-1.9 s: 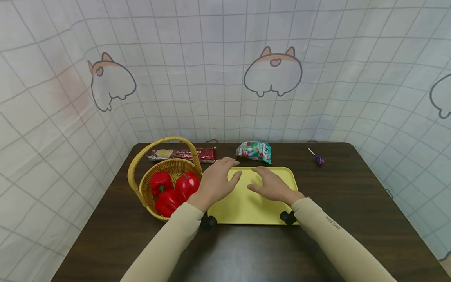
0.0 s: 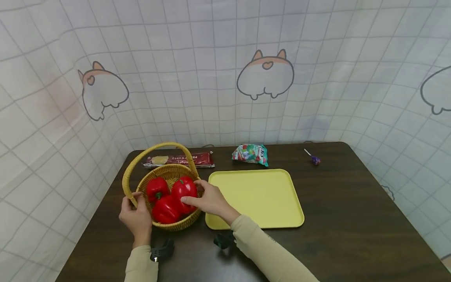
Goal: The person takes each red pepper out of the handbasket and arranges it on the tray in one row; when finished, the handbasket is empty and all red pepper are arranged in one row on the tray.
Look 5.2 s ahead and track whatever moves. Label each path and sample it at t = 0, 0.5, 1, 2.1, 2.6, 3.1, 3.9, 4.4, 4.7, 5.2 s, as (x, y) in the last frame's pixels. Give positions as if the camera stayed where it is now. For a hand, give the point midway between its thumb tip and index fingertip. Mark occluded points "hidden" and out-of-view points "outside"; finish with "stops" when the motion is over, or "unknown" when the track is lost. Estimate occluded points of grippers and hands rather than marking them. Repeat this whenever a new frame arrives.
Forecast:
red bell pepper: (185, 193) (181, 194) (180, 193) (222, 185) (222, 185) (220, 185) stops
right hand: (190, 189) (186, 189) (182, 188) (223, 181) (225, 181) (225, 182) (224, 179) (222, 181) (223, 180) (225, 175)

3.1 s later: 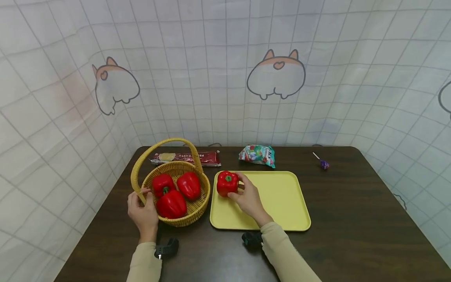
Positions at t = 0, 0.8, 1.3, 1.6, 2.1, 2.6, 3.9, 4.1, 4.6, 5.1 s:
right hand: (231, 181) (230, 178) (228, 180) (229, 180) (232, 174) (223, 175) (181, 195) (175, 193) (170, 196) (175, 192)

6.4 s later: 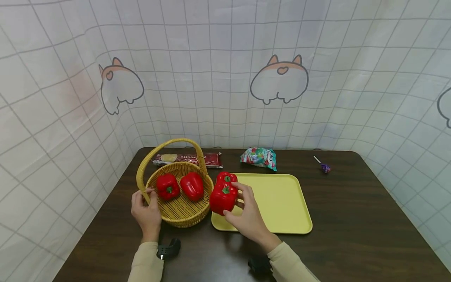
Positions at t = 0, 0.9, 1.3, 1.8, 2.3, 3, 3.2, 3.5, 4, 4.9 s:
red bell pepper: (223, 198) (249, 198) (252, 194) (251, 192) (250, 187) stops
right hand: (226, 196) (249, 196) (254, 192) (252, 187) (253, 183) (252, 183) (254, 180) (253, 173) (221, 181) (190, 177)

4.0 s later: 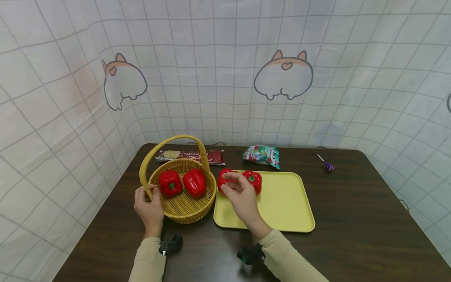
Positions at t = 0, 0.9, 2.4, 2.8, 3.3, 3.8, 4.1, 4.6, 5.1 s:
red bell pepper: (195, 183) (193, 180) (189, 182) (190, 184) (203, 185) (209, 186) (214, 189) (234, 194) (258, 194)
right hand: (223, 178) (193, 173) (188, 177) (190, 175) (206, 179) (213, 183) (217, 185) (236, 189) (261, 188)

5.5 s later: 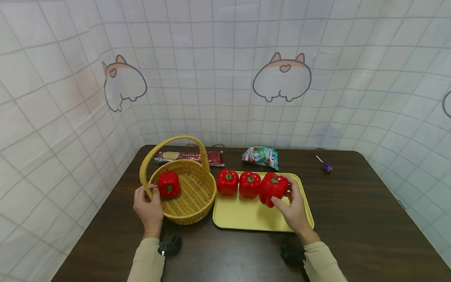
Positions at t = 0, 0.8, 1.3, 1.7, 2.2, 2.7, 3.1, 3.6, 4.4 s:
red bell pepper: (273, 190) (284, 188) (283, 188) (280, 188) (276, 188) (273, 187) stops
right hand: (274, 184) (283, 184) (280, 183) (278, 182) (276, 183) (274, 184) (274, 185) (278, 181) (214, 192)

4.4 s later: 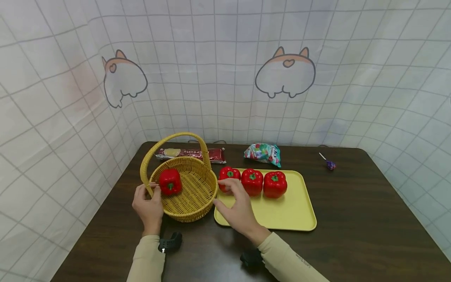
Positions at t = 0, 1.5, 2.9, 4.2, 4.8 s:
red bell pepper: (170, 182) (169, 180) (176, 178) (216, 175) (250, 170)
right hand: (216, 189) (171, 178) (180, 172) (216, 168) (251, 167)

